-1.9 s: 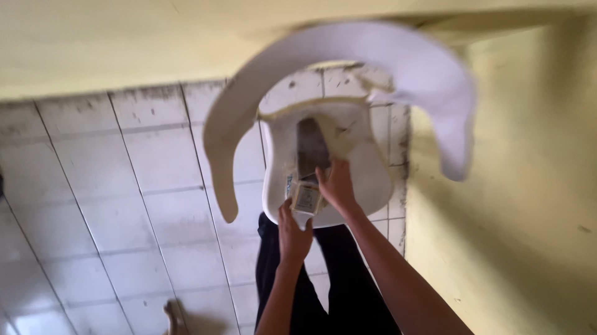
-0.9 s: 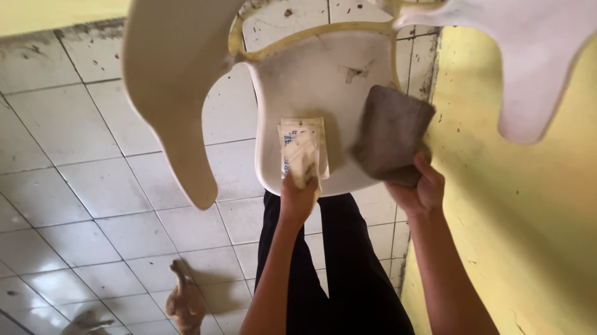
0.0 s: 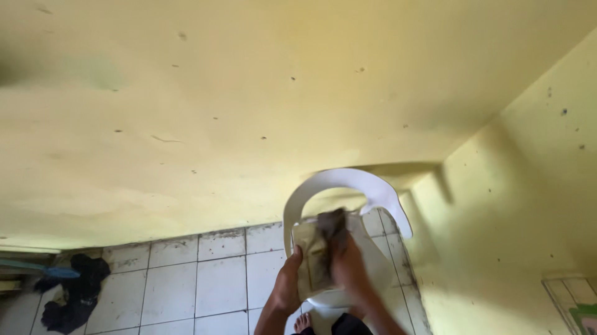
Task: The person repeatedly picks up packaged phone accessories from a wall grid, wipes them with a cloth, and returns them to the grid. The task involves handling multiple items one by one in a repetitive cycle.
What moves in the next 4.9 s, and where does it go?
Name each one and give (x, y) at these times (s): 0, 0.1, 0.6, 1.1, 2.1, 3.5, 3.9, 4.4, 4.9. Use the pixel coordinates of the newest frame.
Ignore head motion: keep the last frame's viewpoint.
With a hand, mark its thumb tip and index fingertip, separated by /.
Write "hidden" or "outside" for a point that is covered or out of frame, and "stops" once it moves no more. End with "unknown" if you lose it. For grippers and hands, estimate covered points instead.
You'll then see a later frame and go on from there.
dark gray cloth: (330, 237) (347, 230) (294, 231) (347, 228) (357, 248) (363, 246) (353, 269) stops
white pouch with orange-edged battery: (310, 256) (313, 260) (315, 269) (318, 279) (305, 273) (312, 321) outside outside outside
left hand: (297, 251)/(320, 248) (290, 255)/(311, 256) (308, 266)/(310, 246) (287, 279)/(301, 271) (271, 270)/(305, 258) (316, 287)/(317, 283) (317, 300)/(312, 298) outside/(244, 333) outside
right hand: (335, 236)/(338, 222) (355, 223)/(339, 229) (299, 264)/(281, 236) (350, 230)/(346, 237) (360, 252)/(349, 237) (358, 252)/(368, 259) (333, 283)/(331, 289) (256, 331)/(252, 327) outside

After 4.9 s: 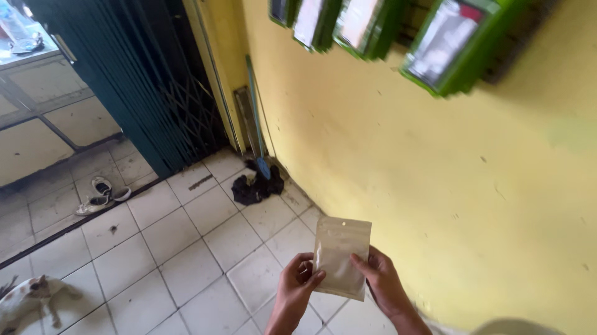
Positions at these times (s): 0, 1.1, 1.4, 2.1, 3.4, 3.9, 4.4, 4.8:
white pouch with orange-edged battery: (341, 258) (249, 20) outside outside hidden hidden hidden hidden
left hand: (324, 273)/(321, 261) (243, 38)/(244, 24) outside outside (298, 134)/(304, 142) (400, 297)/(400, 311) outside outside
right hand: (355, 258)/(348, 252) (239, 49)/(245, 25) outside outside (308, 174)/(313, 171) outside outside outside

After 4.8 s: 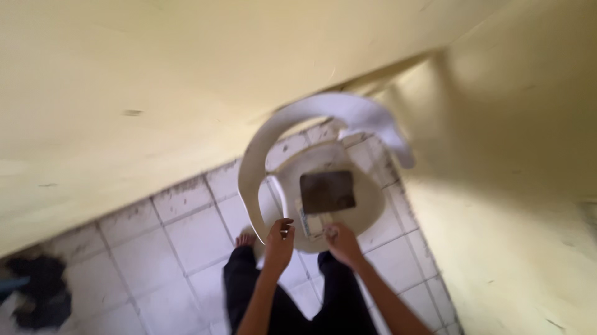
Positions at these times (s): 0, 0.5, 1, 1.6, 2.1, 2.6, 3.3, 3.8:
dark gray cloth: (327, 191) (305, 165) (339, 172) (321, 257) (298, 315) (345, 307) (392, 233) (388, 247)
white pouch with blue lettering: (314, 221) (314, 221) (291, 188) (299, 250) outside outside outside outside
left hand: (292, 227)/(291, 220) (307, 198)/(280, 195) (299, 202)/(291, 195) (331, 286)/(327, 253) outside/(306, 309) outside/(348, 281) (410, 334)/(378, 263) outside/(368, 267)
right hand: (323, 231)/(325, 220) (313, 176)/(308, 170) (349, 168)/(341, 166) (340, 297)/(317, 267) outside outside (409, 264)/(405, 240) (417, 294)/(410, 276)

